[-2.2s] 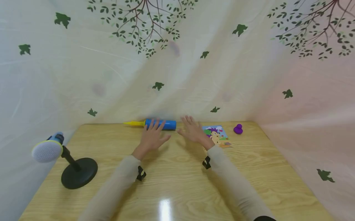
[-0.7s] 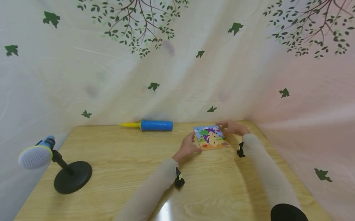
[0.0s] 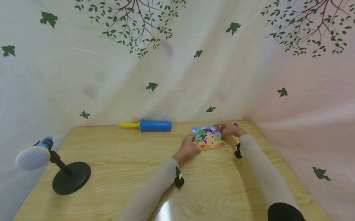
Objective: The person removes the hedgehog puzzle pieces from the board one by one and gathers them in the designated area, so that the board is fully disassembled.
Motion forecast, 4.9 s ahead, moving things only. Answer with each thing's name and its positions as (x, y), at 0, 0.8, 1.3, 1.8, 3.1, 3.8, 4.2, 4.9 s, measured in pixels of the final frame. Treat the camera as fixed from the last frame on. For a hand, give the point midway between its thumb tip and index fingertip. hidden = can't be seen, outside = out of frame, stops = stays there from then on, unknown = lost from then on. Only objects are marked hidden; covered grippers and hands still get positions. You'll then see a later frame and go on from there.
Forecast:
hedgehog puzzle board: (209, 138) (186, 149) (163, 157) (147, 162) (144, 163) stops
puzzle piece with cloud and red butterfly: (214, 130) (193, 140) (172, 147) (158, 151) stops
puzzle piece with purple spikes: (207, 131) (184, 141) (163, 148) (147, 153) stops
puzzle piece with sky and green tree: (199, 131) (176, 142) (153, 149) (137, 153) stops
puzzle piece with hedgehog snout: (217, 136) (194, 147) (173, 155) (158, 160) stops
left hand: (198, 143) (174, 153) (151, 161) (134, 166) (136, 164) stops
right hand: (217, 132) (197, 143) (176, 151) (161, 155) (155, 152) stops

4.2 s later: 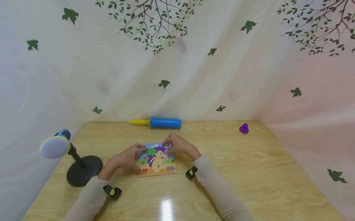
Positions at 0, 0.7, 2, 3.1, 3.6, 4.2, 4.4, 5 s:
puzzle piece with cloud and red butterfly: (167, 149) (166, 148) (167, 146) (177, 140) (199, 134) (216, 138) stops
right hand: (165, 150) (164, 149) (165, 149) (178, 139) (200, 133) (217, 138) stops

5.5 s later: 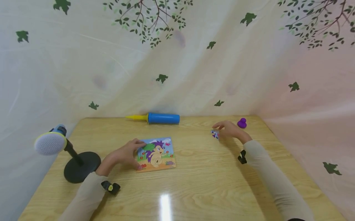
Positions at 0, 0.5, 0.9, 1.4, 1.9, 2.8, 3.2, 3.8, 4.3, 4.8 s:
puzzle piece with purple spikes: (155, 144) (155, 144) (155, 144) (154, 145) (155, 145) (154, 144) (155, 144) (155, 144) (165, 140) (192, 135)
right hand: (215, 132) (179, 136) (158, 145) (156, 146) (155, 146) (155, 145) (155, 145) (155, 145) (166, 140) (193, 135)

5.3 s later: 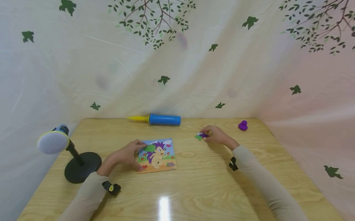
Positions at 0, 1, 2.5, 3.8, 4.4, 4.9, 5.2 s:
puzzle piece with sky and green tree: (148, 147) (148, 147) (144, 146) (144, 146) (144, 147) (151, 147) (165, 141)
left hand: (147, 156) (147, 156) (142, 154) stops
right hand: (203, 136) (203, 136) (145, 146) (144, 147) (145, 148) (153, 147) (166, 142)

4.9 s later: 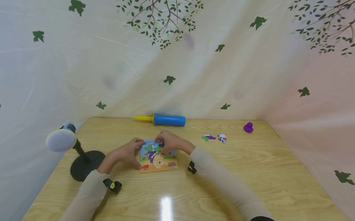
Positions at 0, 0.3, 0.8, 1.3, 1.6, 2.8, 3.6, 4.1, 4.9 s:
puzzle piece with sky and green tree: (156, 147) (170, 142) (190, 137) (195, 137) stops
right hand: (158, 147) (171, 142) (191, 136) (195, 137) (195, 138) (171, 151) (164, 155) stops

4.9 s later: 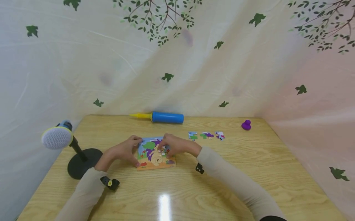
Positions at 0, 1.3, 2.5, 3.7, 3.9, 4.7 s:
puzzle piece with hedgehog snout: (165, 150) (166, 148) (210, 142) (224, 145) stops
right hand: (163, 154) (164, 151) (208, 142) (223, 146) (222, 146) (175, 147)

